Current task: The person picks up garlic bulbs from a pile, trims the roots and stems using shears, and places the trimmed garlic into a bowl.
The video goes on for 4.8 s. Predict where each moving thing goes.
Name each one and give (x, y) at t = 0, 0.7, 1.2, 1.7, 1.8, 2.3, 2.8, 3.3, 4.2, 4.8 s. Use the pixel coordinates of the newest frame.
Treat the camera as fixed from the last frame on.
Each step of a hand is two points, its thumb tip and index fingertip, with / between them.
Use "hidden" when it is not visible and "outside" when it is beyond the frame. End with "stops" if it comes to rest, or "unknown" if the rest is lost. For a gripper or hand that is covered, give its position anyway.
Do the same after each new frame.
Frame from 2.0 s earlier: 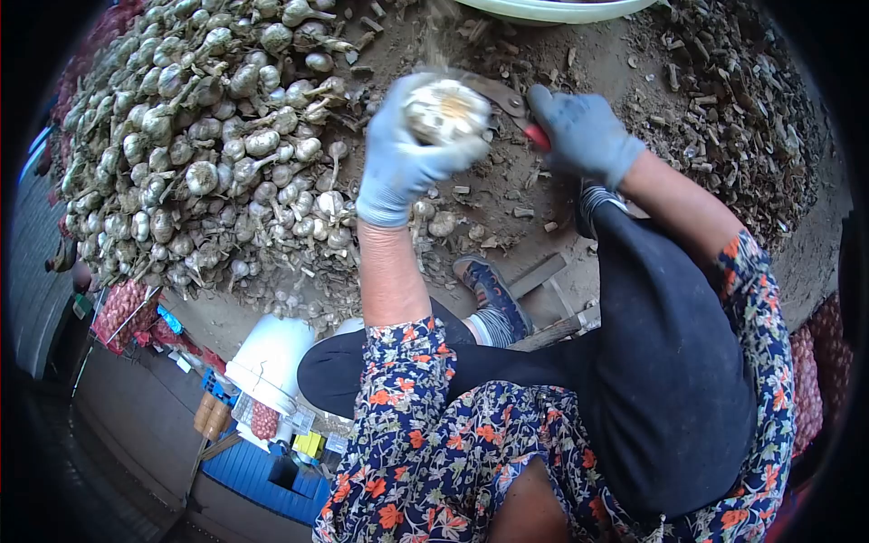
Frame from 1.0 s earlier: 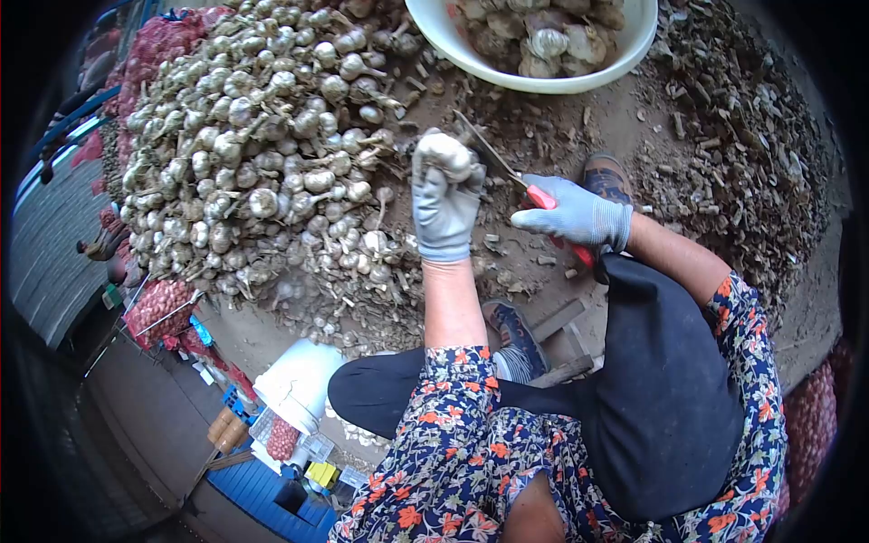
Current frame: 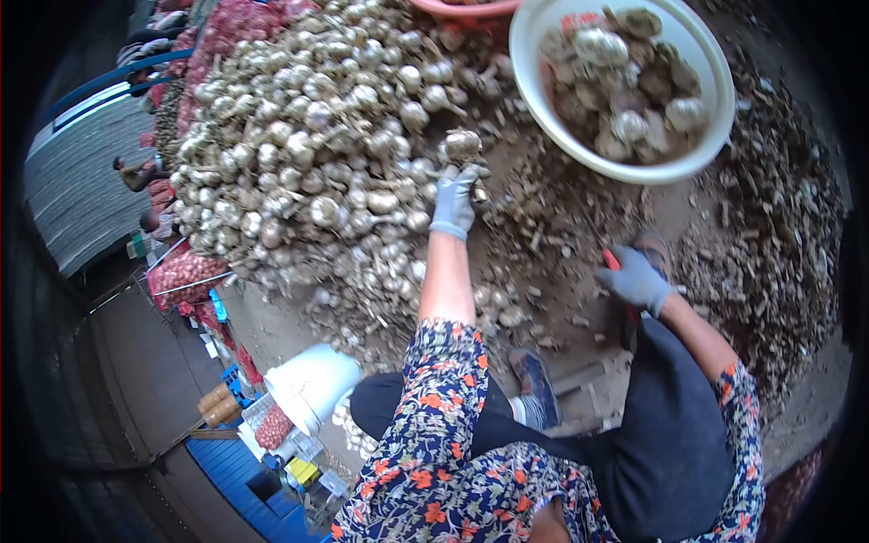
red-handled shears: (610, 258) (583, 240) (577, 238) (585, 279) (584, 279) (586, 254) (594, 260) (586, 231) (577, 256) (589, 257)
garlic bulb: (462, 144) (482, 211) (512, 213) (471, 205) (478, 216) (510, 203) hidden hidden hidden hidden
garlic bulb: hidden (453, 157) (453, 157) (453, 157) (453, 157) (453, 157) (457, 141) (520, 207) (513, 219) hidden
garlic bulb: hidden hidden hidden hidden hidden hidden hidden (459, 191) (459, 191) (431, 171)
left hand: (477, 166)/(475, 159) (505, 235)/(475, 190) (538, 229)/(504, 190) (480, 216)/(473, 190) (490, 223)/(477, 199) (540, 213)/(514, 185) (468, 151)/(443, 154) (531, 224)/(514, 185) (521, 226)/(511, 202) (454, 185)/(446, 172)
right hand: (598, 270)/(608, 258) (591, 267)/(601, 238) (584, 264)/(595, 234) (582, 315)/(597, 310) (574, 316)/(588, 314) (576, 279)/(589, 285) (586, 286)/(600, 291) (593, 252)/(605, 221) (562, 285)/(580, 289) (581, 282)/(596, 292)

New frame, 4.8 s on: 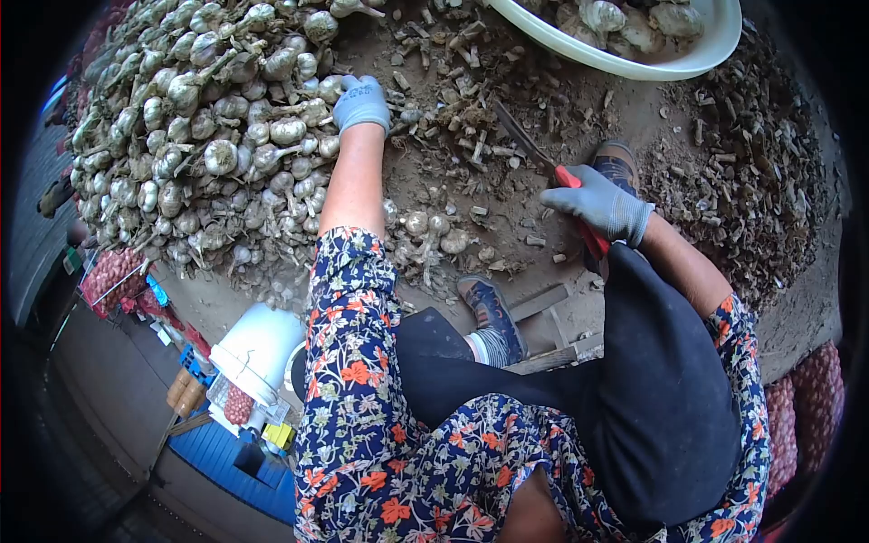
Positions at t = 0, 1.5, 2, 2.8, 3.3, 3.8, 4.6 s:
garlic bulb: (345, 87) (457, 133) (454, 132) (541, 72) (611, 35) stops
left hand: (374, 98)/(363, 86) (492, 151)/(463, 119) (486, 145)/(450, 110) (545, 48)/outside (389, 146)/(360, 137) (407, 96)/(399, 84) outside/(343, 6)
right hand: (544, 197)/(562, 209) (554, 196)/(565, 169) (549, 178)/(566, 160) (539, 203)/(560, 217) (548, 211)/(564, 210) (550, 201)/(564, 187) (558, 197)/(574, 191)

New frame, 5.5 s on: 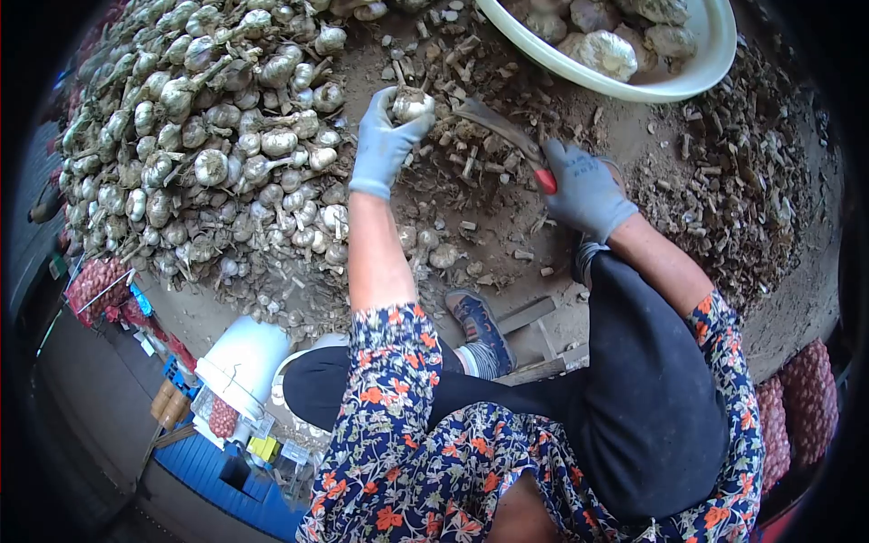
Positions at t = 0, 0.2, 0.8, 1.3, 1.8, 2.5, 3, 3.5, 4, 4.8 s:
red-handled shears: (532, 155) (515, 152) (536, 168) (539, 165) (571, 178) (613, 186) (585, 182) (561, 171) (528, 160) (522, 169)
garlic bulb: (411, 106) (428, 125) (428, 127) (428, 136) (509, 75) (618, 16) stops
garlic bulb: hidden hidden hidden hidden hidden hidden (303, 76) (349, 108) (419, 133) (439, 152)
left hand: (433, 112)/(407, 96) (453, 148)/(425, 106) (465, 142)/(433, 103) (428, 135)/(432, 116) (376, 76)/(342, 63) (412, 31)/(401, 33) (327, 95)/(305, 91) (361, 105)/(361, 126) (426, 145)/(407, 117) (468, 178)/(436, 128)
right hand: (544, 176)/(553, 158) (525, 176)/(537, 146) (536, 187)/(554, 177) (522, 188)/(534, 200) (558, 205)/(569, 207) (593, 220)/(594, 218) (571, 209)/(578, 202) (546, 202)/(563, 201) (538, 188)/(551, 172) (535, 193)/(543, 153)

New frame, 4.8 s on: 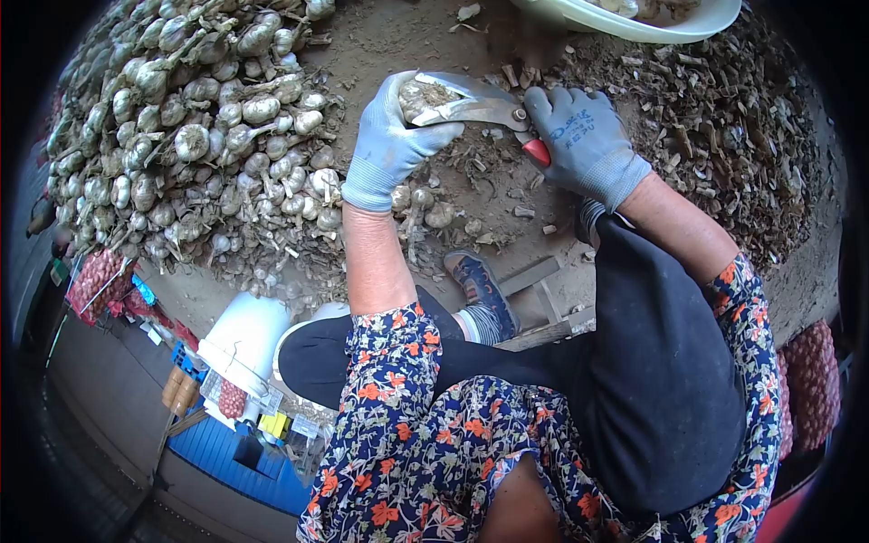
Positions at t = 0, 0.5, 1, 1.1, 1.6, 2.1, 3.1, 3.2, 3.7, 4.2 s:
red-handled shears: (517, 117) (551, 124) (528, 133) (523, 137) (541, 145) (510, 210) (563, 148) (569, 145) (573, 131) (574, 132)
garlic bulb: (425, 100) (412, 98) (413, 85) (430, 85) hidden hidden hidden hidden hidden hidden
small garlic bulb: hidden hidden hidden hidden hidden hidden (367, 151) (406, 154) hidden hidden
left hand: (458, 126)/(421, 77) (441, 117)/(421, 79) (408, 105)/(404, 67) (431, 97)/(423, 64) outside (385, 229)/(398, 222) (383, 131)/(373, 132) (425, 130)/(423, 143) outside (379, 65)/(363, 67)
right hand: (532, 142)/(540, 100) (551, 147)/(565, 131) (512, 173)/(521, 175) (509, 173)/(523, 173) (531, 173)/(549, 169) (528, 218)/(540, 206) (576, 163)/(589, 155) (584, 163)/(596, 153) (578, 150)/(592, 142) (581, 156)/(590, 142)

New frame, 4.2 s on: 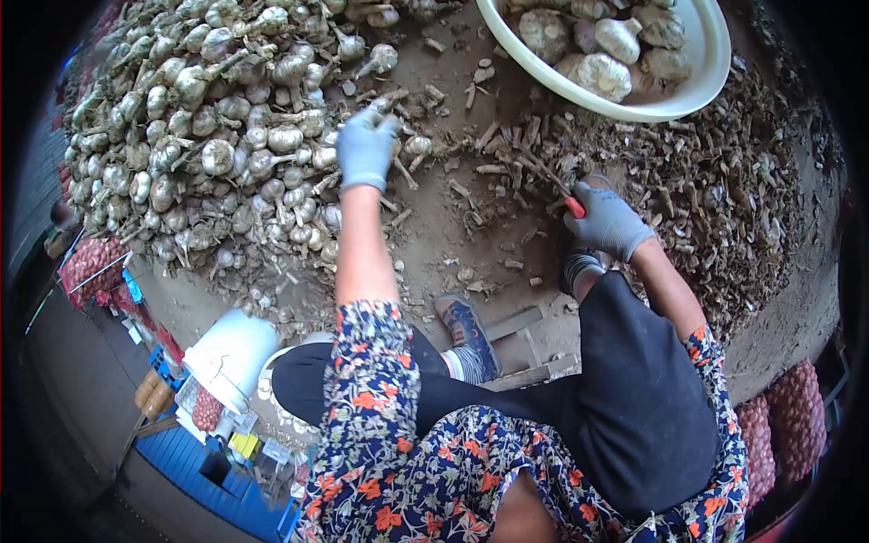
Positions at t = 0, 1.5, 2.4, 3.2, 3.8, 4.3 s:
red-handled shears: (565, 194) (535, 189) (500, 175) (535, 181) (527, 175) (572, 195)
garlic bulb: hidden hidden (419, 156) (421, 150) (413, 128) hidden
left hand: (399, 116)/(385, 115) outside (443, 167)/(414, 139) (447, 159)/(416, 128) (460, 109)/(427, 105) (316, 79)/(313, 82)
right hand: (569, 217)/(579, 204) (537, 209)/(553, 194) (516, 203)/(524, 173) (529, 210)/(542, 182) (515, 219)/(528, 222) (565, 225)/(571, 219)

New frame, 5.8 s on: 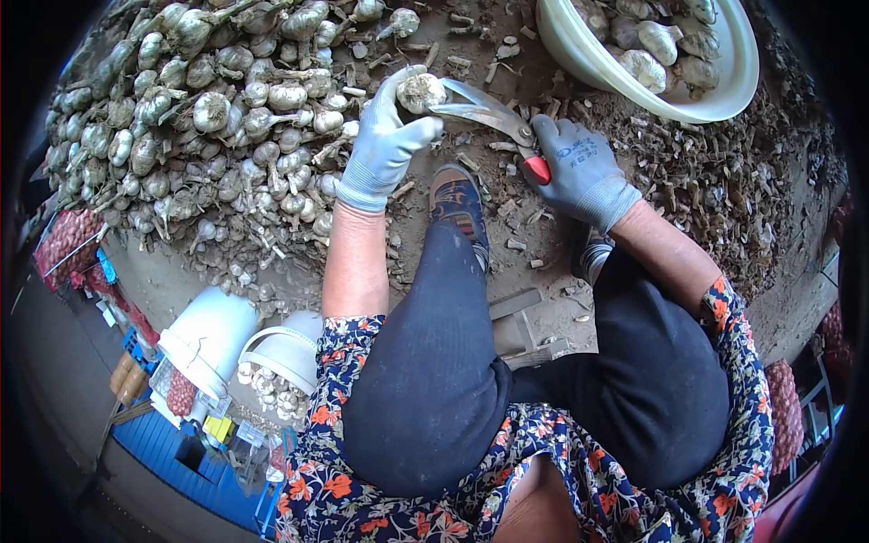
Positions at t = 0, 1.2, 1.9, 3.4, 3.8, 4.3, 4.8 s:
red-handled shears: (524, 133) (553, 149) (538, 124) (541, 166) (516, 148) (543, 161) (537, 159)
garlic bulb: (403, 22) hidden (472, 81) hidden hidden hidden hidden
left hand: (431, 118)/(424, 74) (424, 27)/(393, 20) (487, 108)/(474, 69) (401, 121)/(378, 102) (468, 135)/(439, 107) (439, 144)/(430, 101) (449, 135)/(435, 100)
right hand: (532, 163)/(543, 131) (555, 174)/(573, 167) (546, 152)/(562, 125) (532, 194)/(542, 197) (518, 179)/(533, 156) (543, 186)/(559, 181) (545, 189)/(559, 169)

